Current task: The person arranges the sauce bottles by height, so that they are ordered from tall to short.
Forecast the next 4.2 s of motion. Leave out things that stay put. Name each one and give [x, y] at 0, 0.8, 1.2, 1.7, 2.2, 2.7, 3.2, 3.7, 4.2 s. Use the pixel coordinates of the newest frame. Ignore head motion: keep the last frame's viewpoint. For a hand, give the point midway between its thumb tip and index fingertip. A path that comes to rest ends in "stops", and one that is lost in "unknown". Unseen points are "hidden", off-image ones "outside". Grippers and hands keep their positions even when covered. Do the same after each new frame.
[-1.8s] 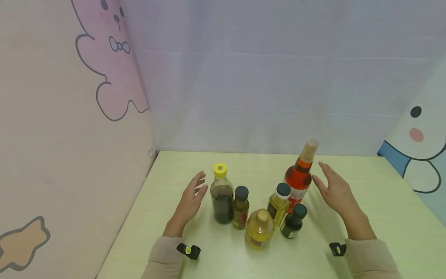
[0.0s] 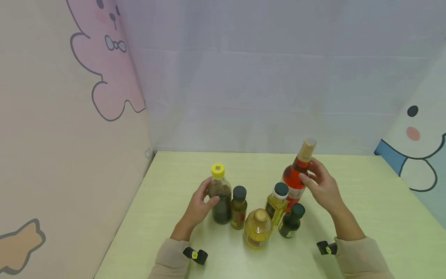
tall red bottle with gold cap: [295, 177] [295, 178] [295, 177] [295, 176] [294, 175] [290, 173] [285, 169] [280, 168] [273, 164]
right hand: [302, 166] [299, 165] [298, 165] [298, 163] [297, 160] [294, 158] [288, 154] [283, 152] [274, 148]

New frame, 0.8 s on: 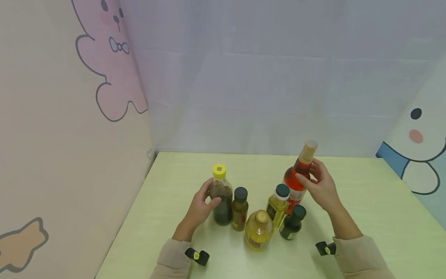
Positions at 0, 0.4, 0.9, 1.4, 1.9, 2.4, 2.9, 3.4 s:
tall red bottle with gold cap: [296, 179] [296, 179] [296, 178] [295, 176] [292, 174] [286, 170] [282, 169] [274, 165]
right hand: [301, 166] [299, 166] [299, 165] [298, 162] [295, 159] [289, 156] [284, 153] [276, 149]

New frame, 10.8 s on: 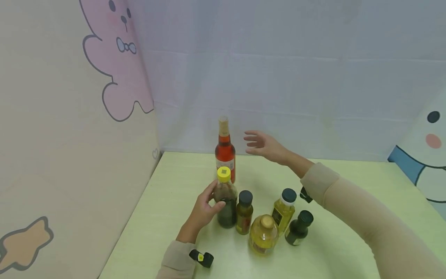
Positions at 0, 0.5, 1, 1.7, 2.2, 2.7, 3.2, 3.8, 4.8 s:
right hand: [243, 142] [253, 144] [263, 150] [276, 164] [282, 172] [286, 187] [288, 198] [285, 198] [284, 200]

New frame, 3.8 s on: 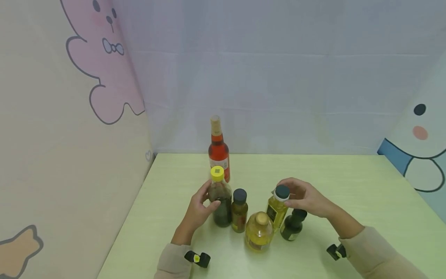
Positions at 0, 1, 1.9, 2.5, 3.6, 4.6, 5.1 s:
dark sauce bottle with yellow cap: [220, 198] [221, 198] [223, 191] [231, 185] [236, 177] [239, 170] [241, 168]
left hand: [215, 189] [216, 190] [219, 183] [226, 178] [233, 170] [237, 164] [239, 162]

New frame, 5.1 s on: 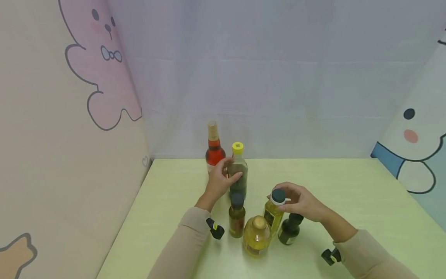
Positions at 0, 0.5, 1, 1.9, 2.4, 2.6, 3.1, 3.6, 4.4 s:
dark sauce bottle with yellow cap: [238, 172] [240, 169] [239, 167] [241, 163] stops
left hand: [236, 166] [238, 163] [237, 159] [238, 155] [238, 156] [237, 156] [236, 159] [235, 162] [232, 174]

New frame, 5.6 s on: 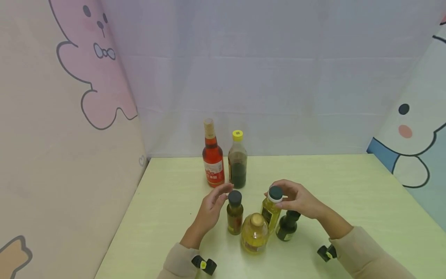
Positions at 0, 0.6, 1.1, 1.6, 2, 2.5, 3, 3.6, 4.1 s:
left hand: [228, 190] [231, 197] [233, 199] [234, 202] [236, 206] stops

